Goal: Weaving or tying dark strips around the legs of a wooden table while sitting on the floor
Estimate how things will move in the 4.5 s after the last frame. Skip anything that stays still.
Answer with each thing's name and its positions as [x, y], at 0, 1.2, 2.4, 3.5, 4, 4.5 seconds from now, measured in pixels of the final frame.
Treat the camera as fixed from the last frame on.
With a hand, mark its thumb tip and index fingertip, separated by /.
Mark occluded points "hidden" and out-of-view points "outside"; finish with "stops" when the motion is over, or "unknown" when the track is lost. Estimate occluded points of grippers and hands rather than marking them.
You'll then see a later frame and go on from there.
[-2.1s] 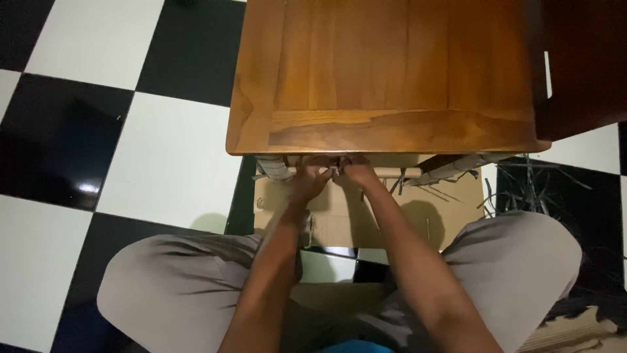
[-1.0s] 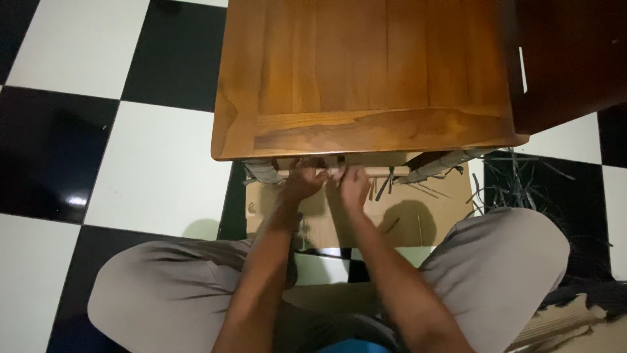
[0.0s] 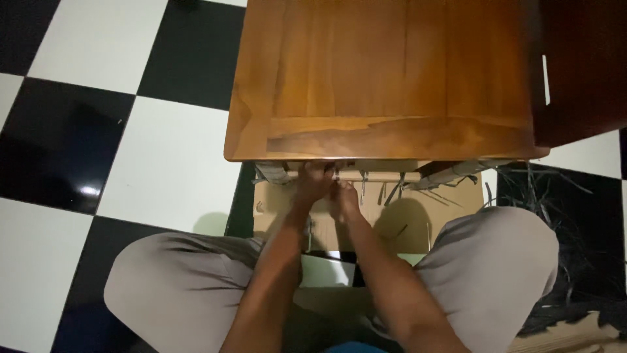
left hand: [326, 169]/[329, 167] [340, 168]/[335, 173] [338, 166]/[339, 165] [326, 163]/[325, 162] [334, 167]/[334, 172] [339, 181]/[338, 179]

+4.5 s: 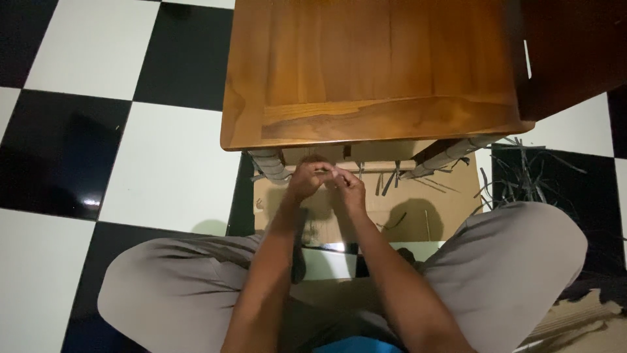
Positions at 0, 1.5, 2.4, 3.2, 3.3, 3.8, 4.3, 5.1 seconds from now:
dark plastic tying strip: [330, 171] [333, 164] [331, 165] [336, 165] [336, 164] [335, 171] [335, 166] [339, 158]
left hand: [335, 177]/[334, 174] [332, 168]/[325, 173] [330, 166]/[321, 172] [335, 165]/[321, 176] [331, 165]/[319, 174] [332, 159]/[322, 167] [327, 154]/[326, 150] [371, 188]/[368, 195]
right hand: [333, 174]/[333, 169] [336, 172]/[335, 165] [335, 174]/[334, 169] [336, 171]/[336, 165] [336, 174]/[337, 169] [341, 187]/[337, 186] [340, 192]/[333, 191] [358, 205]/[355, 207]

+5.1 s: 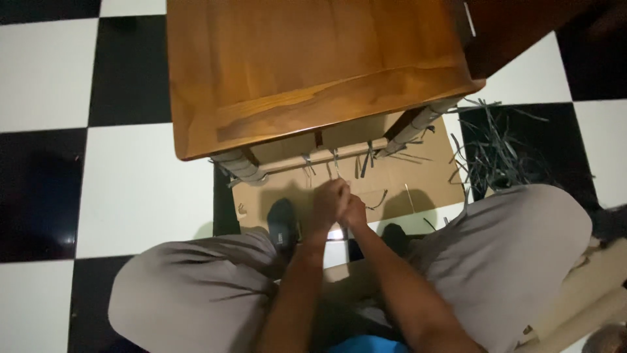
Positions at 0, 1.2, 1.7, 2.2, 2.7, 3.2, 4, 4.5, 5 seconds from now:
dark plastic tying strip: hidden [451, 179] [440, 177] [382, 179] [357, 180] [328, 174] [309, 194] [312, 195] [309, 189]
left hand: [348, 185]/[346, 193] [368, 211]/[362, 209] [370, 210]/[363, 210] [373, 195]/[374, 187] [359, 188]/[357, 188] [328, 193]/[327, 194] [299, 173]/[297, 161] [310, 176]/[305, 180] [304, 176]/[296, 178]
right hand: [339, 204]/[337, 206] [427, 206]/[434, 202] [418, 196]/[424, 187] [386, 202]/[382, 189] [366, 196]/[363, 196] [327, 182]/[327, 182] [315, 192]/[309, 190] [311, 174]/[308, 182] [306, 175]/[311, 179]

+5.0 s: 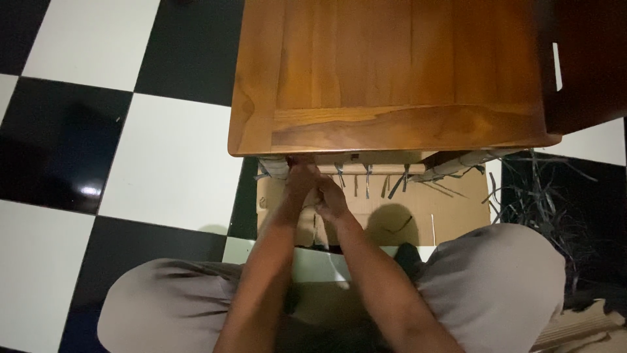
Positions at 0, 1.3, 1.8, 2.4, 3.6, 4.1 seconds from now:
dark plastic tying strip: [316, 191] [315, 177] [312, 169] [314, 164] stops
right hand: [316, 178]/[320, 182] [323, 178]/[317, 176] [311, 178]/[306, 173] [317, 160]/[326, 168] [312, 170]/[310, 162] [313, 170]/[320, 171]

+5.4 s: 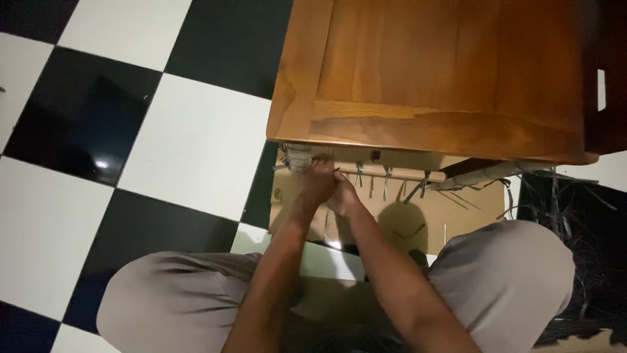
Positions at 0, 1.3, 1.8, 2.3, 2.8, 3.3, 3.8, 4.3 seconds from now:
left hand: [334, 176]/[330, 166] [329, 178]/[328, 177] [326, 178]/[322, 184] [326, 166]/[323, 171] [316, 162]/[325, 169] [327, 171]/[329, 164] [319, 169]/[319, 168] [319, 168]/[324, 160]

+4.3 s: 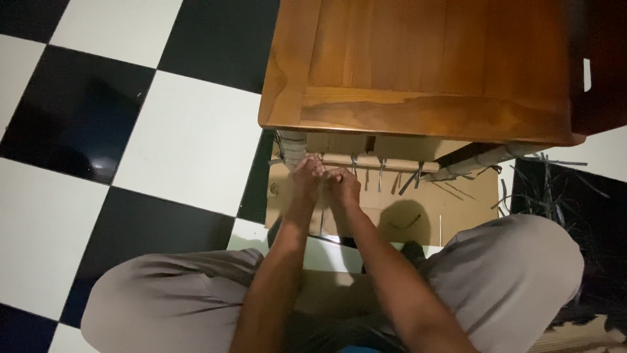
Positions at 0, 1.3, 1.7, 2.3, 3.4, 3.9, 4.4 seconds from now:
right hand: [332, 177]/[327, 174] [324, 164]/[322, 160] [325, 161]/[323, 160] [326, 162]/[324, 166] [328, 166]/[323, 162] stops

